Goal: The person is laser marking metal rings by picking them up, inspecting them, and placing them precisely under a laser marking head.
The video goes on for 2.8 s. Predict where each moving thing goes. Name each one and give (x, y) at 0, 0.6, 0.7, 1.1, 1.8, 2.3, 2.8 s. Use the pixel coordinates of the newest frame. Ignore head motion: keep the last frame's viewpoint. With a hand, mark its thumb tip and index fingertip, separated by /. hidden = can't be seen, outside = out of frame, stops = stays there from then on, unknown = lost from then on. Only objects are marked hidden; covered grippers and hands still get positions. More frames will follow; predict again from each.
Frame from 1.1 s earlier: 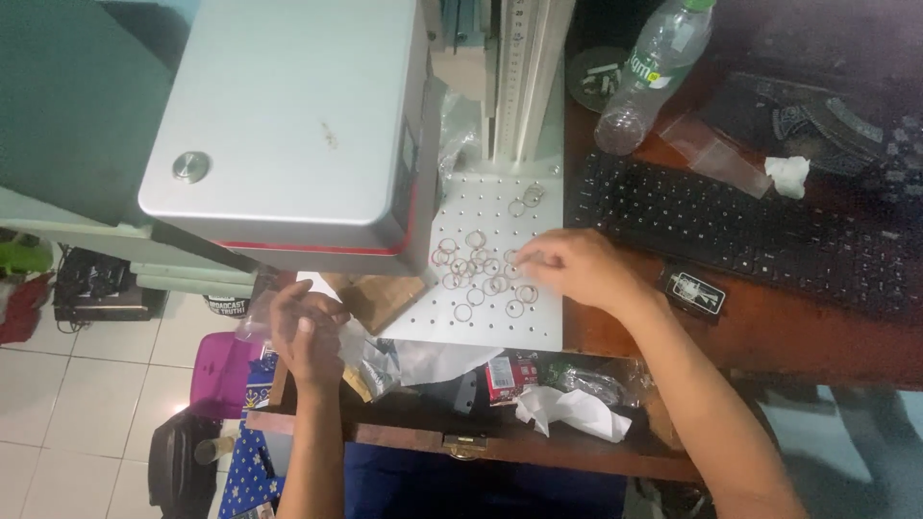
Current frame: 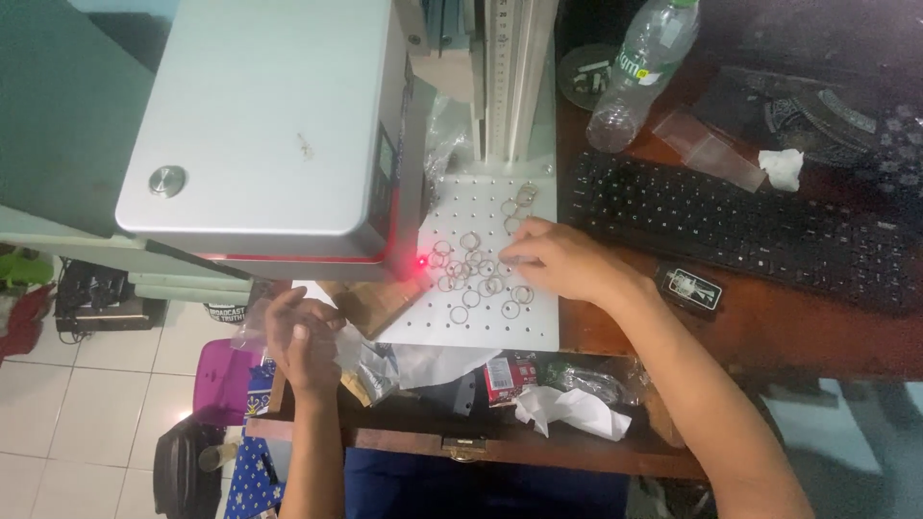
thin metal ring: (503, 264) (499, 256) (499, 259) (513, 217) (526, 214) (526, 214) hidden
thin metal ring: (522, 294) (522, 294) (522, 294) (522, 294) (522, 294) (521, 293) (522, 231)
right hand: (520, 270)/(506, 259) (507, 256)/(502, 253) (507, 260)/(500, 257) (515, 230)/(511, 223) (518, 272)/(512, 260) (527, 297)/(522, 290) (529, 242)/(526, 230)

